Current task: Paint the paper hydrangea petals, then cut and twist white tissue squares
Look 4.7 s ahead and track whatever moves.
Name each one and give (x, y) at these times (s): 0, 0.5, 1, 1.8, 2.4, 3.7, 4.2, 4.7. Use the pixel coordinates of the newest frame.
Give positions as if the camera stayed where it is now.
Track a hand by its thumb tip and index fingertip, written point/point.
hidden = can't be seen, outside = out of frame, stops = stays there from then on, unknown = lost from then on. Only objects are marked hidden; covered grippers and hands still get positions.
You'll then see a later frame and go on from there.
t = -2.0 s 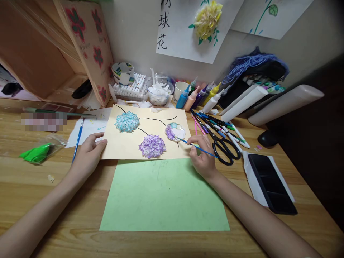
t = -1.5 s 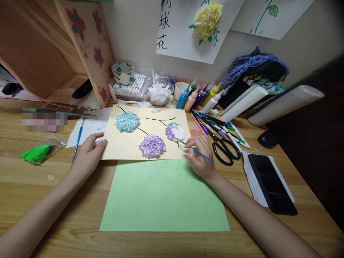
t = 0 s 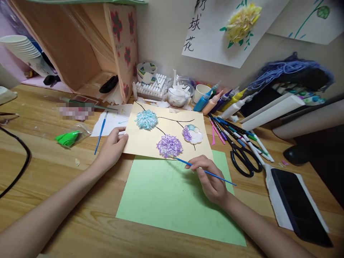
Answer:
cream card with paper hydrangeas: (167, 133) (168, 134) (167, 133) (166, 132) (166, 133) (166, 131) (163, 134) (164, 141)
blue paintbrush: (205, 171) (213, 181) (183, 143) (178, 143) (191, 135) (203, 127) (240, 123) (208, 133)
right hand: (199, 169)/(191, 169) (199, 174)/(187, 172) (170, 144)/(168, 154) (167, 145)/(166, 155) (182, 135)/(176, 147) (202, 120)/(200, 135) (228, 118)/(221, 120) (193, 144)/(202, 135)

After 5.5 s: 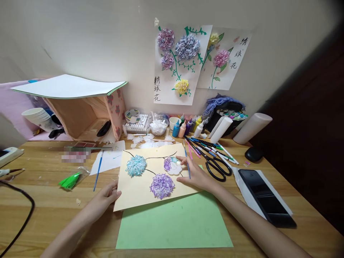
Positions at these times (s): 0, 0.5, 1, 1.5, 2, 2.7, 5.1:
blue paintbrush: (188, 163) (186, 161) (158, 149) (122, 147) (111, 161) (101, 162) (107, 161)
small white paint palette: (173, 166) (173, 166) (142, 157) (106, 163) (93, 178) (80, 195) (84, 177)
left hand: (126, 191)/(129, 183) (123, 186)/(121, 182) (111, 174)/(116, 175) (82, 183)/(89, 181) (97, 191)/(91, 163) (79, 197)/(80, 166) (122, 185)/(117, 179)
right hand: (179, 179)/(182, 167) (177, 176)/(181, 165) (147, 168)/(151, 154) (105, 170)/(113, 160) (99, 186)/(102, 175) (89, 191)/(92, 180) (226, 159)/(205, 142)

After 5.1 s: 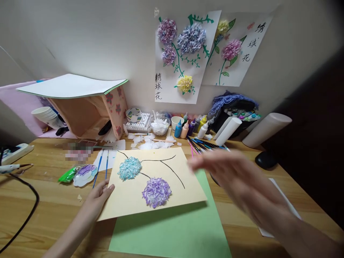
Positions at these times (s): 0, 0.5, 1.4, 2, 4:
cream card with paper hydrangeas: (153, 181) (142, 203) (143, 199) (144, 196) (85, 165)
wooden glue spatula: hidden hidden hidden (161, 116) (169, 122)
left hand: (117, 187)/(113, 180) (102, 212)/(101, 197) unknown
right hand: (224, 175)/(199, 154) (169, 142)/(166, 141) (171, 139)/(168, 140) (168, 111)/(169, 112) (151, 185)/(140, 175)

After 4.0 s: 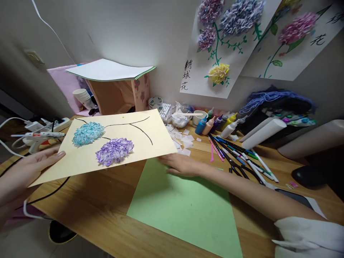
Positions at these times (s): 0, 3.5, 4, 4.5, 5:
cream card with paper hydrangeas: (114, 141) hidden hidden (164, 177) hidden

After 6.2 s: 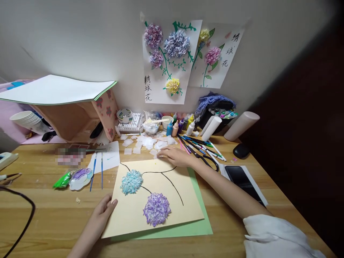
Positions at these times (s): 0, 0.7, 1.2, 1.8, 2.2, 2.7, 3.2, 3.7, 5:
flat wooden craft stick: hidden hidden hidden (161, 137) (152, 139) (173, 148) (173, 147) (172, 147) (177, 149)
left hand: (120, 198)/(121, 192) (134, 155)/(135, 151) (141, 142)/(138, 137) (133, 142)/(129, 140) (141, 149)/(138, 141) (167, 143)/(166, 135) (152, 138)/(151, 136) (145, 134)/(145, 135) (137, 148)/(138, 145)
right hand: (168, 157)/(158, 157) (169, 149)/(166, 145) (159, 139)/(158, 139) (169, 139)/(169, 141) (160, 142)/(162, 144) (184, 143)/(183, 146) (178, 146)/(178, 148) (176, 149)/(176, 151) (182, 147)/(181, 149)

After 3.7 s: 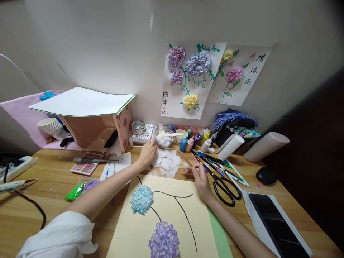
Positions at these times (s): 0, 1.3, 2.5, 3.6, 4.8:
flat wooden craft stick: (189, 166) (193, 168) (196, 168) (197, 169) (200, 167)
left hand: (158, 147)/(158, 148) (149, 161)/(150, 158) (152, 153)/(151, 153) (170, 169)/(175, 161) (181, 160)/(179, 155)
right hand: (193, 167)/(193, 170) (199, 166)/(198, 168) (200, 167)/(199, 169) (201, 167)/(199, 169) (203, 166)/(201, 169)

